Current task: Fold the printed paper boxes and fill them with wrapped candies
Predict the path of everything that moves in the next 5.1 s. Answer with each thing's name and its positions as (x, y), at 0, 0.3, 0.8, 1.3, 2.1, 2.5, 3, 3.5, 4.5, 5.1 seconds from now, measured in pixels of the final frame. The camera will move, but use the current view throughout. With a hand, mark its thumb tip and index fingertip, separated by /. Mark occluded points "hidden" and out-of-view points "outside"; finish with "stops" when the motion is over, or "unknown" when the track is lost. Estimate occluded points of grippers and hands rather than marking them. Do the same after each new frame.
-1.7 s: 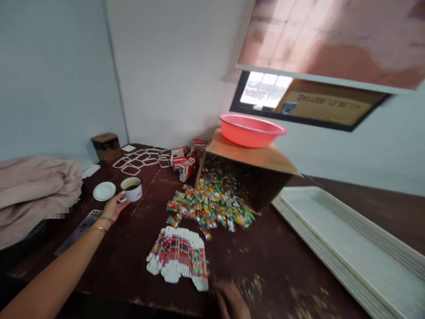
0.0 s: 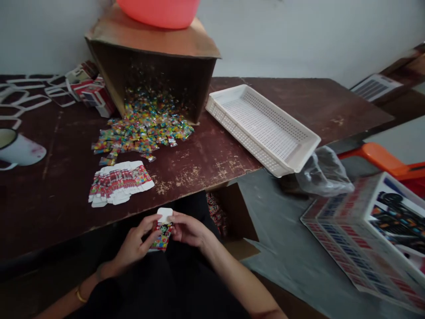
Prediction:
printed paper candy box: (161, 234) (151, 249) (146, 252) (119, 244) (150, 225) (150, 224) (149, 223) (151, 223) hidden hidden
printed paper candy box: hidden hidden hidden hidden hidden hidden hidden (139, 175) (140, 193) (152, 221)
left hand: (160, 231)/(161, 217) (155, 233)/(160, 222) (150, 247)/(159, 228) (115, 246)/(115, 242) (153, 214)/(158, 213) (150, 207)/(160, 220) (152, 209)/(159, 212) (157, 216)/(165, 214) (147, 200)/(150, 198) (162, 223)/(162, 224)
right hand: (170, 219)/(167, 218) (153, 237)/(155, 239) (150, 246)/(141, 244) (150, 173)/(145, 161) (152, 208)/(152, 211) (154, 211)/(151, 215) (153, 212)/(147, 212) (159, 215)/(152, 208) (138, 211)/(136, 204) (152, 221)/(155, 216)

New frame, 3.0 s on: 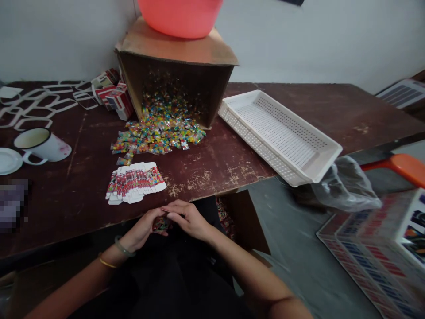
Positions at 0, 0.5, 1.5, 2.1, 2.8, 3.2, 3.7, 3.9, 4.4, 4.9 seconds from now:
printed paper candy box: hidden (155, 176) (157, 193) (168, 222) (167, 246) (164, 251) (161, 245) (159, 231) (154, 201) (161, 206)
wrapped candy: hidden hidden hidden hidden hidden hidden hidden (197, 139) (194, 173) (179, 203)
left hand: (166, 210)/(171, 214) (171, 218)/(178, 216) (160, 200)/(163, 199) (175, 225)/(174, 226) (168, 240)/(169, 238) (167, 241)/(172, 226) (163, 248)/(173, 226) unknown
right hand: (168, 213)/(161, 212) (173, 216)/(166, 209) (153, 211)/(151, 204) (165, 222)/(168, 217) (173, 235)/(171, 230) (165, 240)/(160, 244) (172, 228)/(165, 224) (191, 148)/(189, 141) (185, 199)/(189, 179) (181, 201)/(180, 195)

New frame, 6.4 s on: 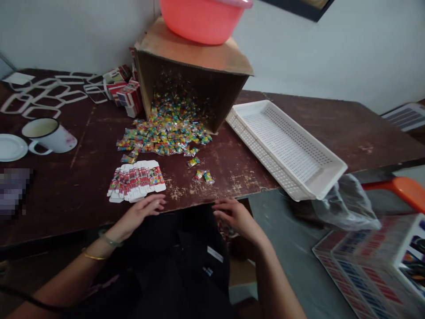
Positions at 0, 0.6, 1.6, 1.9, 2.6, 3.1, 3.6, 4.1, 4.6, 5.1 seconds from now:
printed paper candy box: (156, 176) (149, 203) (167, 238) (157, 251) (147, 253) (158, 207) (161, 217) (158, 220) (158, 219) hidden
wrapped candy: (209, 177) (209, 177) (209, 177) (209, 177) (209, 177) (192, 206) hidden hidden hidden hidden
left hand: (161, 201)/(165, 196) (155, 204)/(158, 201) (164, 239)/(167, 228) (158, 242)/(159, 226) (147, 252)/(159, 227) (160, 215)/(162, 207) (165, 211)/(170, 214) (162, 210)/(170, 211) (163, 215)/(170, 210) (147, 197)/(151, 197)
right hand: (207, 208)/(203, 204) (156, 215)/(153, 207) (172, 230)/(169, 228) (156, 247)/(158, 245) (169, 225)/(162, 217) (192, 208)/(189, 201) (177, 207)/(172, 203) (167, 210)/(160, 208) (163, 212)/(158, 205) (177, 202)/(173, 190)

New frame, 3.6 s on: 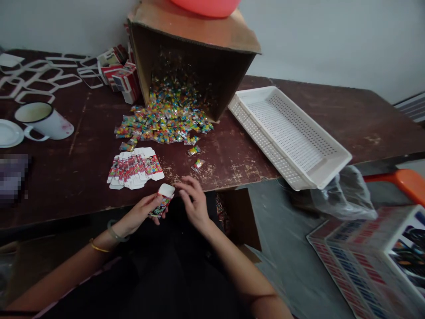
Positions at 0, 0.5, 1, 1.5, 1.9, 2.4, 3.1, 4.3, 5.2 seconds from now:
printed paper candy box: hidden hidden (153, 165) (153, 165) (144, 187) (158, 214) (162, 236) (150, 242) (160, 201)
left hand: (165, 197)/(170, 201) (162, 196)/(170, 198) (164, 201)/(171, 197) (147, 183)/(151, 184) (147, 187)/(153, 187) (168, 215)/(166, 214) (159, 233)/(162, 225) (151, 245)/(164, 217) (159, 196)/(159, 182)
right hand: (177, 193)/(172, 189) (167, 196)/(160, 194) (164, 198)/(159, 192) (177, 190)/(174, 178) (152, 204)/(149, 200) (160, 209)/(160, 210) (166, 224)/(162, 226) (156, 247)/(145, 242) (161, 205)/(161, 189)

